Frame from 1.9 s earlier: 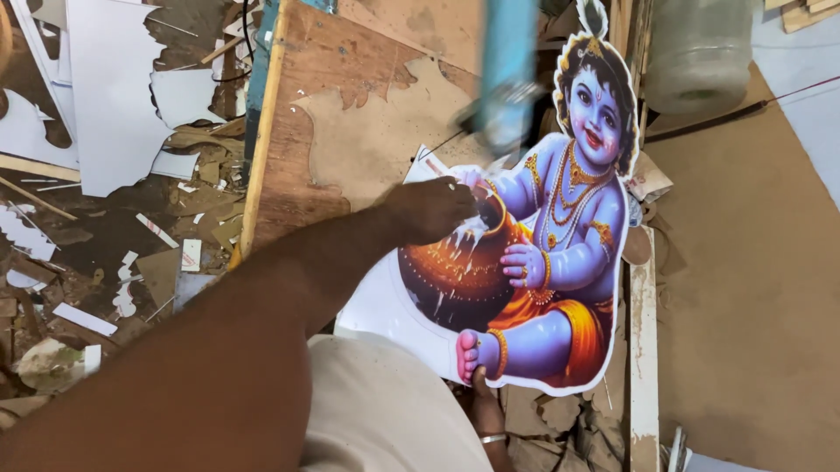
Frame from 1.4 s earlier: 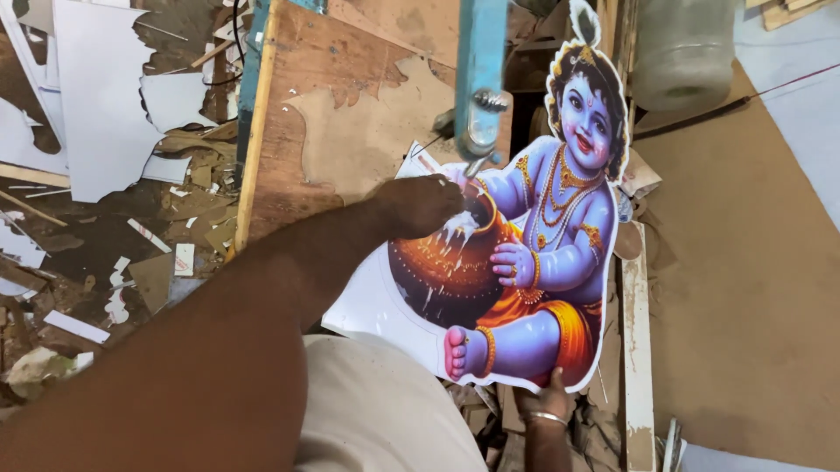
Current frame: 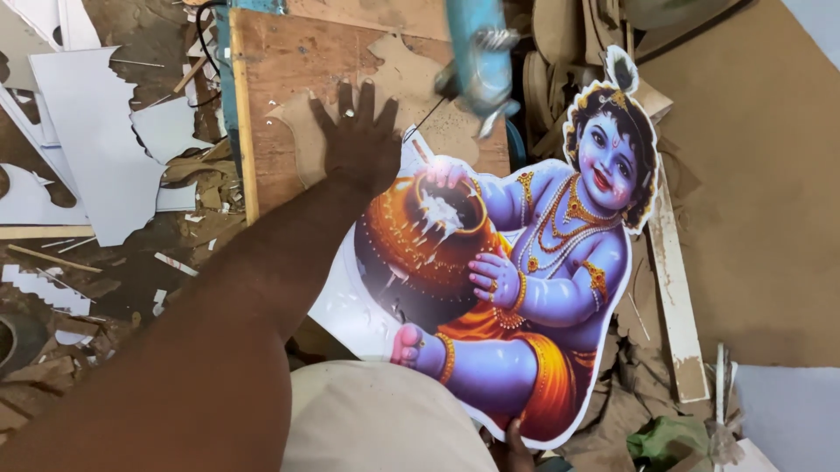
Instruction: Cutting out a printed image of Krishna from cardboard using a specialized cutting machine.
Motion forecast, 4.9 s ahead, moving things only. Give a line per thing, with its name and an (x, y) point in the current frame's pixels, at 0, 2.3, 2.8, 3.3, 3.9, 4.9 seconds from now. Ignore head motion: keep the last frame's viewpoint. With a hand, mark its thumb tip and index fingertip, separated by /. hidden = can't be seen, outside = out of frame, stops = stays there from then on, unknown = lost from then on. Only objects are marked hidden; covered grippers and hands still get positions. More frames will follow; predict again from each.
printed Krishna cardboard cutout: (499, 273) (425, 300) (419, 302) (425, 306) (447, 292) (532, 238)
left hand: (397, 133)/(391, 100) (437, 112)/(449, 87) (438, 113)/(450, 86) (438, 112)/(450, 85) (436, 102)/(447, 80) (423, 121)/(431, 84)

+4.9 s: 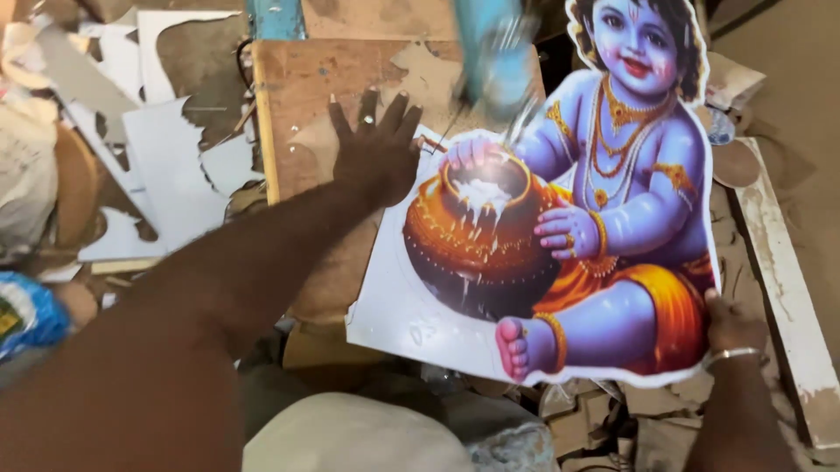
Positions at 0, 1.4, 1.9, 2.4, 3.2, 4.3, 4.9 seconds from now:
printed Krishna cardboard cutout: (564, 226) (543, 153) (535, 155) (535, 161) (536, 167) (523, 116) (522, 126)
left hand: (416, 149)/(414, 110) (401, 175)/(380, 134) (401, 175)/(379, 133) (399, 169)/(380, 128) (399, 165)/(382, 123) (394, 168)/(371, 126) (389, 176)/(365, 134)
right hand: (709, 297)/(709, 307) (621, 224)/(608, 228) (614, 223)/(597, 224) (609, 238)/(593, 240) (611, 252)/(595, 250) (618, 175)/(605, 179) (611, 179)/(593, 172)

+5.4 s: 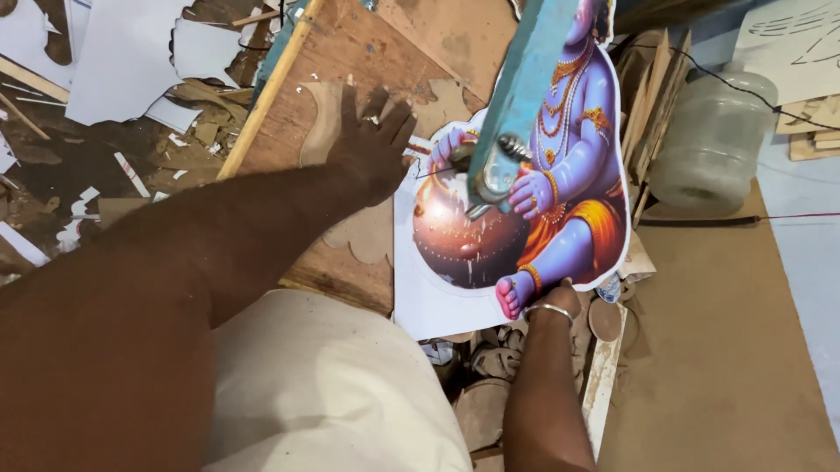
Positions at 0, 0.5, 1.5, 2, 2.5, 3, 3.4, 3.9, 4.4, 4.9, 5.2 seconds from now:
printed Krishna cardboard cutout: (528, 190) (528, 188) (524, 175) (525, 165) (533, 161) (520, 154) (527, 149) (526, 159) (525, 165) stops
left hand: (408, 161)/(410, 113) (411, 160)/(412, 114) (407, 158)/(409, 115) (406, 158)/(407, 115) (407, 153)/(406, 110) (417, 124)/(419, 82) (430, 105)/(433, 64) (430, 103)/(434, 65) (433, 102)/(439, 64) (434, 99)/(441, 62) (436, 94)/(442, 62)
right hand: (568, 277)/(556, 266) (570, 270)/(557, 259) (577, 250)/(562, 244) (580, 249)/(565, 238) (589, 255)/(572, 242) (582, 253)/(568, 238) (573, 241)/(563, 229) (569, 253)/(556, 242) (564, 262)/(553, 245) (562, 267)/(552, 254) (559, 273)/(544, 258)

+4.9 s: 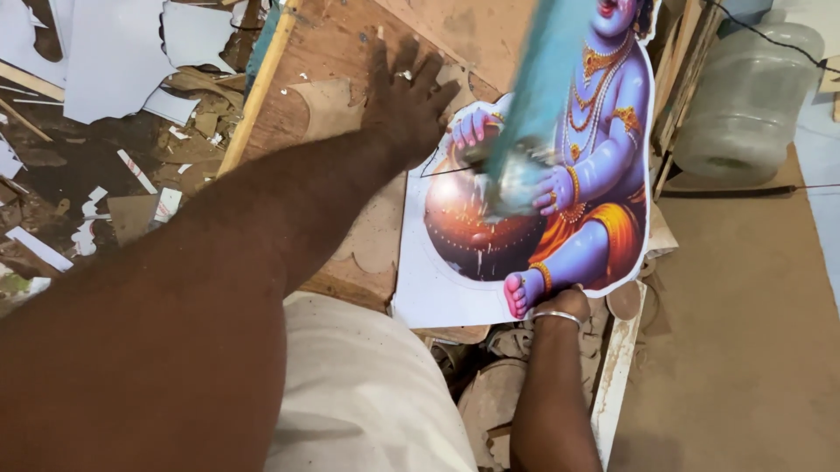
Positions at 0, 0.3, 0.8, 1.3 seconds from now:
right hand: (572, 281)/(562, 265) (568, 287)/(554, 270) (560, 290)/(547, 276) (568, 289)/(555, 279)

